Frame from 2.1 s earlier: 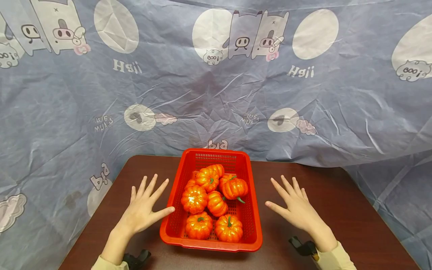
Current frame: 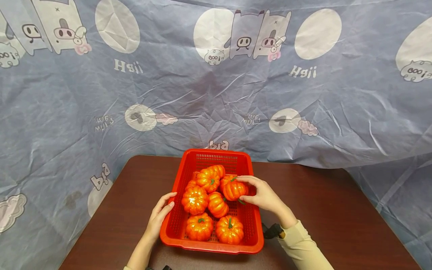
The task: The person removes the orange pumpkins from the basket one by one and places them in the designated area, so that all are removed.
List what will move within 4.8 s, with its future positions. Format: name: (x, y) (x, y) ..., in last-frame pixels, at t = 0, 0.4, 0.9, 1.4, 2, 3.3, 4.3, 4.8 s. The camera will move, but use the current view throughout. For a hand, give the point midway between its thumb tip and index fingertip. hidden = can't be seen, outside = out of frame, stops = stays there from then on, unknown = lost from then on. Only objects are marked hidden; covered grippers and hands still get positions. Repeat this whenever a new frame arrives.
small orange pumpkin: (236, 191) (235, 188) (245, 180) (264, 177) (271, 182) (269, 185) stops
right hand: (243, 189) (244, 186) (259, 180) (280, 177) (286, 182) (281, 191) (278, 163) (251, 155)

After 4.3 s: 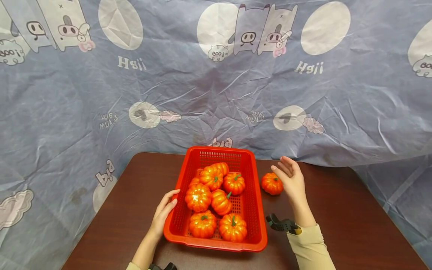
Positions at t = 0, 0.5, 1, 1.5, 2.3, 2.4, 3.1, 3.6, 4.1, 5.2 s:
small orange pumpkin: (211, 178) (211, 178) (211, 178) (211, 178) (211, 178) (210, 178) (210, 179) (211, 176) (217, 167) (276, 162)
right hand: (283, 162) (255, 153) (232, 158) (223, 167) (217, 178) (218, 178) (219, 178) (220, 173) (228, 164) (290, 161)

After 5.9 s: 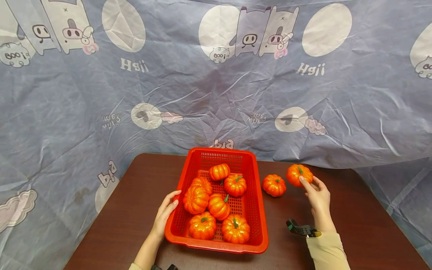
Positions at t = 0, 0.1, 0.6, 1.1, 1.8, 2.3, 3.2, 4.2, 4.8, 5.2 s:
small orange pumpkin: (299, 175) (300, 177) (299, 184) (297, 187) stops
right hand: (313, 177) (314, 179) (314, 184) (311, 187) (311, 172) (292, 151) (233, 151) (199, 186) (200, 198) (202, 198)

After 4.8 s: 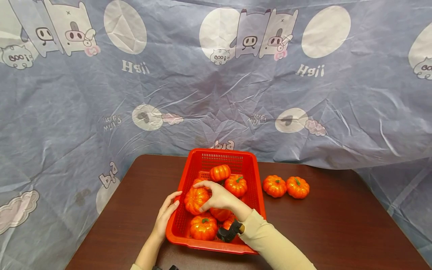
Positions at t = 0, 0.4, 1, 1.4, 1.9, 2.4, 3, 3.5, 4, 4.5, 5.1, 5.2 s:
large orange pumpkin: (197, 200) (198, 200) (205, 189) (220, 179) (249, 172) (283, 175) (312, 182) (325, 185) (327, 196) (324, 197) (323, 192) (322, 192)
right hand: (200, 199) (203, 199) (213, 185) (229, 177) (260, 172) (293, 171) (320, 178) (333, 180) (334, 188) (337, 195) (333, 196) (333, 196)

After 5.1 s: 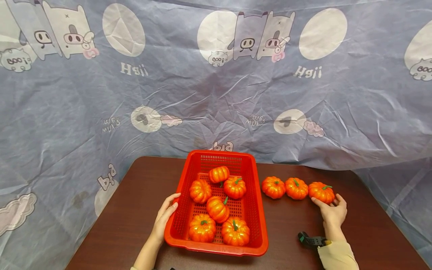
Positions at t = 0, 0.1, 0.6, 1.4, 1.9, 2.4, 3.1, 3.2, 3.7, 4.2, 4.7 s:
right hand: (332, 196) (332, 197) (333, 195) (310, 162) (271, 154) (241, 167) (221, 184) (220, 186) (219, 194) stops

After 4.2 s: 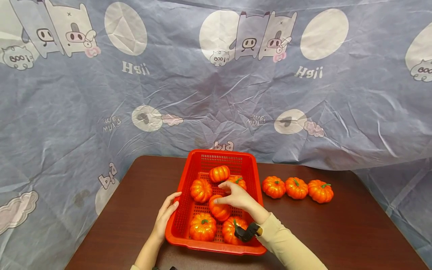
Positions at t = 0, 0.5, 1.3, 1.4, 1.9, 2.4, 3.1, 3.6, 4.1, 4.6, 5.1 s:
orange pumpkin with long stem: (220, 208) (220, 207) (217, 205) (217, 205) (223, 192) (242, 181) (273, 187) (279, 198) (277, 204) (278, 208) (281, 209)
right hand: (221, 195) (222, 195) (227, 193) (227, 193) (230, 181) (255, 170) (291, 179) (294, 191) (289, 193) (291, 196) (292, 196)

